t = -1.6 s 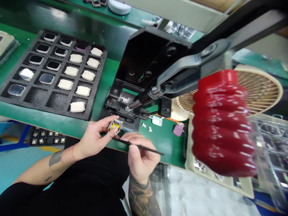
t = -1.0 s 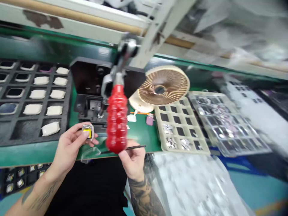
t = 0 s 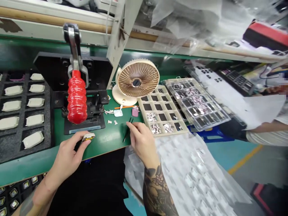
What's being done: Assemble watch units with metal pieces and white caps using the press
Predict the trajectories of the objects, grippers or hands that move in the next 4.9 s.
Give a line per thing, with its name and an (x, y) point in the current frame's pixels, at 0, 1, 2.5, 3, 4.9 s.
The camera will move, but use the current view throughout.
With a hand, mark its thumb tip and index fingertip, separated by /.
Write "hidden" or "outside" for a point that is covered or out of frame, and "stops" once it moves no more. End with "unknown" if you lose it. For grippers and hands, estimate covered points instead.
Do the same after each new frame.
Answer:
silver watch unit: (89, 137) (91, 142) (93, 141) (93, 143) hidden
small metal piece: hidden hidden (102, 139) (95, 142) hidden
left hand: (89, 139)/(89, 133) (93, 144)/(95, 141) (94, 143)/(97, 139) (95, 144)/(97, 142) unknown
right hand: (132, 129)/(125, 123) (110, 122)/(107, 122) (109, 136)/(109, 135) (99, 140)/(95, 141) (194, 151)/(200, 153)

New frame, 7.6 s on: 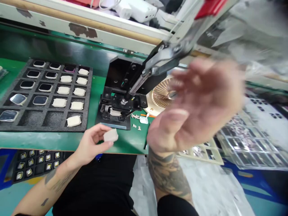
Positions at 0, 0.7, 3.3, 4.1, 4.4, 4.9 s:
black tweezers: (146, 143) (146, 143) (158, 141) (135, 135) (139, 141) (136, 139)
silver watch unit: (111, 137) (107, 123) hidden hidden hidden hidden
white watch cap: (111, 135) (107, 122) hidden hidden hidden hidden
white-capped watch unit: (115, 112) (119, 123) (54, 118) stops
purple watch unit: (69, 69) (69, 69) hidden (115, 132) stops
left hand: (113, 143)/(111, 132) (105, 125)/(110, 117) unknown
right hand: (173, 114)/(188, 80) (123, 127)/(119, 115) (144, 141)/(146, 136) (133, 140)/(132, 137) (134, 145)/(136, 140) (129, 141)/(131, 137)

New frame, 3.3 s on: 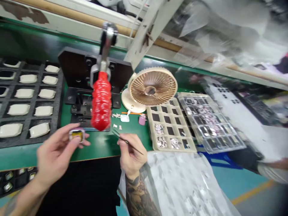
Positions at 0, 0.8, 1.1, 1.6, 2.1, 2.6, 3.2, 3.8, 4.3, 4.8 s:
black tweezers: (128, 143) (109, 141) (111, 148) (110, 146) (109, 139) (114, 140) (237, 192) (133, 137) stops
purple watch unit: hidden (86, 136) (85, 136) (85, 137) (84, 138) (81, 135) (89, 139) (93, 143) (90, 141) (84, 138)
purple watch cap: (142, 121) (142, 121) (142, 121) (142, 121) (142, 121) (142, 121) (142, 121) (142, 121) (140, 120) (104, 136)
clear film ring: hidden hidden hidden hidden hidden (97, 130) (186, 210) hidden hidden hidden
right hand: (120, 141)/(120, 137) (108, 143)/(106, 140) (108, 148)/(108, 144) (104, 144)/(104, 140) (104, 139)/(102, 136) (111, 140)/(111, 136) (217, 175)/(205, 176) (138, 137)/(133, 131) (140, 120)/(143, 122) (105, 141)/(104, 135)

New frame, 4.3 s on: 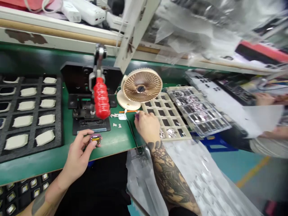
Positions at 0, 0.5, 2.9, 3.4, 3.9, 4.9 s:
purple watch unit: (95, 139) (93, 138) (87, 143) (94, 145) (90, 138) (85, 136)
purple watch cap: (137, 116) (106, 134) (88, 142) (94, 143) (90, 137) (86, 135)
small metal piece: (114, 125) (114, 125) (114, 125) (114, 125) (114, 125) (95, 141)
left hand: (95, 140)/(93, 133) (94, 138)/(93, 132) (92, 143)/(88, 135) (97, 148)/(91, 140) (91, 141)/(94, 135) (89, 139)/(89, 132)
right hand: (137, 117)/(140, 118) (108, 139)/(106, 132) (152, 134)/(150, 127) (204, 116)/(204, 117) (204, 111)/(203, 107) (99, 141)/(96, 142)

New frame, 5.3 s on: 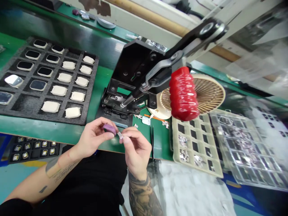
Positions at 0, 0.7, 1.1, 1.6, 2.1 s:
purple watch unit: (109, 130) (113, 129) (114, 133) (110, 128) (107, 137)
purple watch cap: (109, 128) (113, 129) (114, 133) (110, 127) (107, 137)
left hand: (117, 136)/(115, 129) (112, 128)/(115, 119) (113, 132)/(116, 125) (117, 131)/(115, 121) (110, 143)/(112, 125)
right hand: (123, 136)/(122, 137) (120, 135)/(118, 137) (115, 133)/(117, 138) unknown

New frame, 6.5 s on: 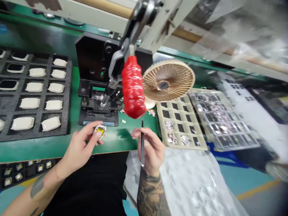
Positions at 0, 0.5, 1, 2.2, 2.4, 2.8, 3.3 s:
black tweezers: (143, 144) (125, 142) (124, 137) (125, 141) (139, 157) (267, 176) (139, 127)
silver watch unit: (100, 131) (98, 129) (98, 130) (92, 125) (94, 123) (103, 136) (105, 136)
left hand: (100, 132)/(103, 123) (101, 131)/(101, 122) (100, 133)/(102, 122) (87, 119)/(94, 117) (97, 122)/(96, 117) (105, 137)/(104, 126) (107, 139)/(107, 134)
right hand: (141, 137)/(137, 129) (112, 135)/(110, 131) (112, 133)/(111, 130) (114, 139)/(110, 137) (142, 158)/(136, 159) (252, 153)/(248, 149) (165, 129)/(158, 121)

